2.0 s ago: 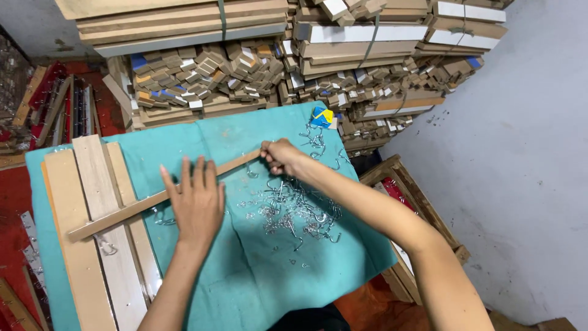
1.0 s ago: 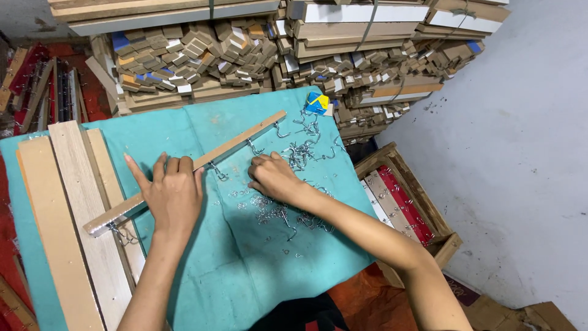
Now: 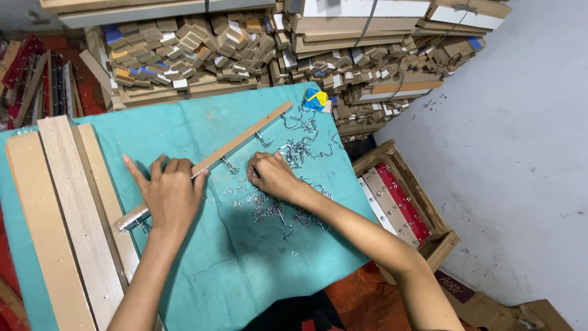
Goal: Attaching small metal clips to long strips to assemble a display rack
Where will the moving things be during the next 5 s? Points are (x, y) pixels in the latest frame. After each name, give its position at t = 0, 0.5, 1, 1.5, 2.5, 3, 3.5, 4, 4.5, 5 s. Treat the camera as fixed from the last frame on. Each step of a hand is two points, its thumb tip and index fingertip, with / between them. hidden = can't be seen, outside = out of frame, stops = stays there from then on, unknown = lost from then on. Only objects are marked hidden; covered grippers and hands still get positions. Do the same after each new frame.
left hand: (202, 176)/(189, 171) (200, 176)/(202, 164) (229, 186)/(231, 186) (240, 201)/(240, 197) (234, 180)/(229, 183) (209, 175)/(200, 178) (169, 202)/(152, 190) (166, 206)/(158, 193) stops
right hand: (250, 181)/(253, 178) (249, 183)/(250, 184) (255, 201)/(256, 197) (257, 191)/(255, 186) (242, 189)/(242, 184) (211, 183)/(209, 175) (188, 185)/(184, 179) (161, 194)/(157, 189) (157, 194)/(155, 194) (160, 197)/(158, 199)

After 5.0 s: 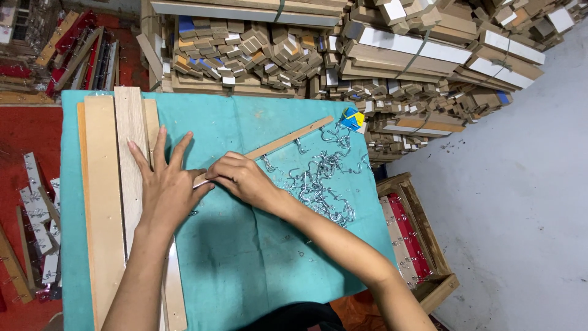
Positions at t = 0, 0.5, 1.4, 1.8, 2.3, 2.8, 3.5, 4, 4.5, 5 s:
right hand: (210, 177)/(209, 179) (202, 178)/(205, 179) (212, 176)/(203, 178) (209, 177)/(206, 180) (207, 171)/(209, 175) (212, 178)/(210, 175) (208, 169)/(214, 174) (200, 172)/(205, 178) (210, 175)/(208, 168) (207, 173)/(212, 176)

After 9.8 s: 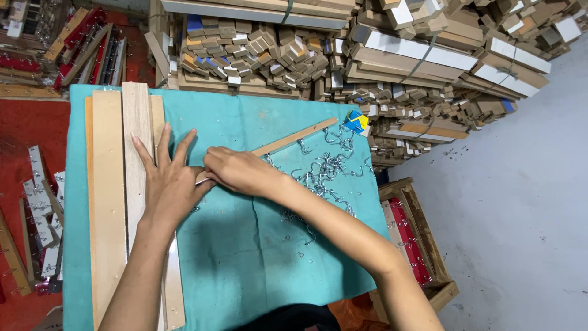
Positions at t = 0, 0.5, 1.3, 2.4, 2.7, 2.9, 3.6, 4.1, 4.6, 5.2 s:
left hand: (214, 184)/(205, 175) (210, 181)/(204, 173) (215, 183)/(205, 174) (215, 182)/(209, 172) (224, 174)/(215, 170) (219, 173)/(209, 173) (215, 162)/(202, 165) (247, 179)/(223, 154) (241, 178)/(223, 151) (243, 147)/(247, 138)
right hand: (208, 175)/(214, 170) (203, 174)/(215, 175) (209, 176)/(214, 174) (217, 178)/(216, 169) (238, 146)/(233, 147) (256, 145)/(252, 144) (268, 165)/(276, 170) (267, 167)/(273, 169) (266, 168)/(273, 169) (267, 162)/(272, 165)

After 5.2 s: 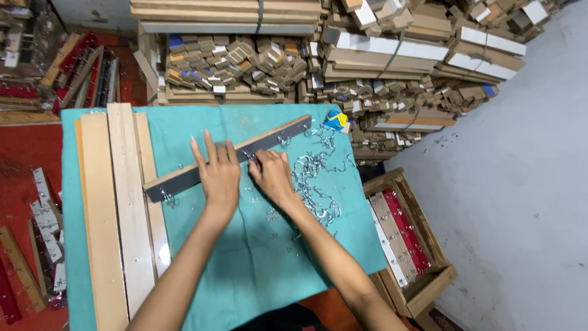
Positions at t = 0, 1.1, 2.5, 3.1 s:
long gray-faced wooden strip with metal hooks: (230, 157) (395, 206) (377, 240) (372, 241)
left hand: (224, 151)/(227, 142) (386, 212)/(398, 196) (379, 233)/(379, 233) (375, 233)/(377, 233)
right hand: (250, 163)/(256, 166) (407, 223)/(422, 205) (377, 258)/(380, 251) (375, 259)/(374, 258)

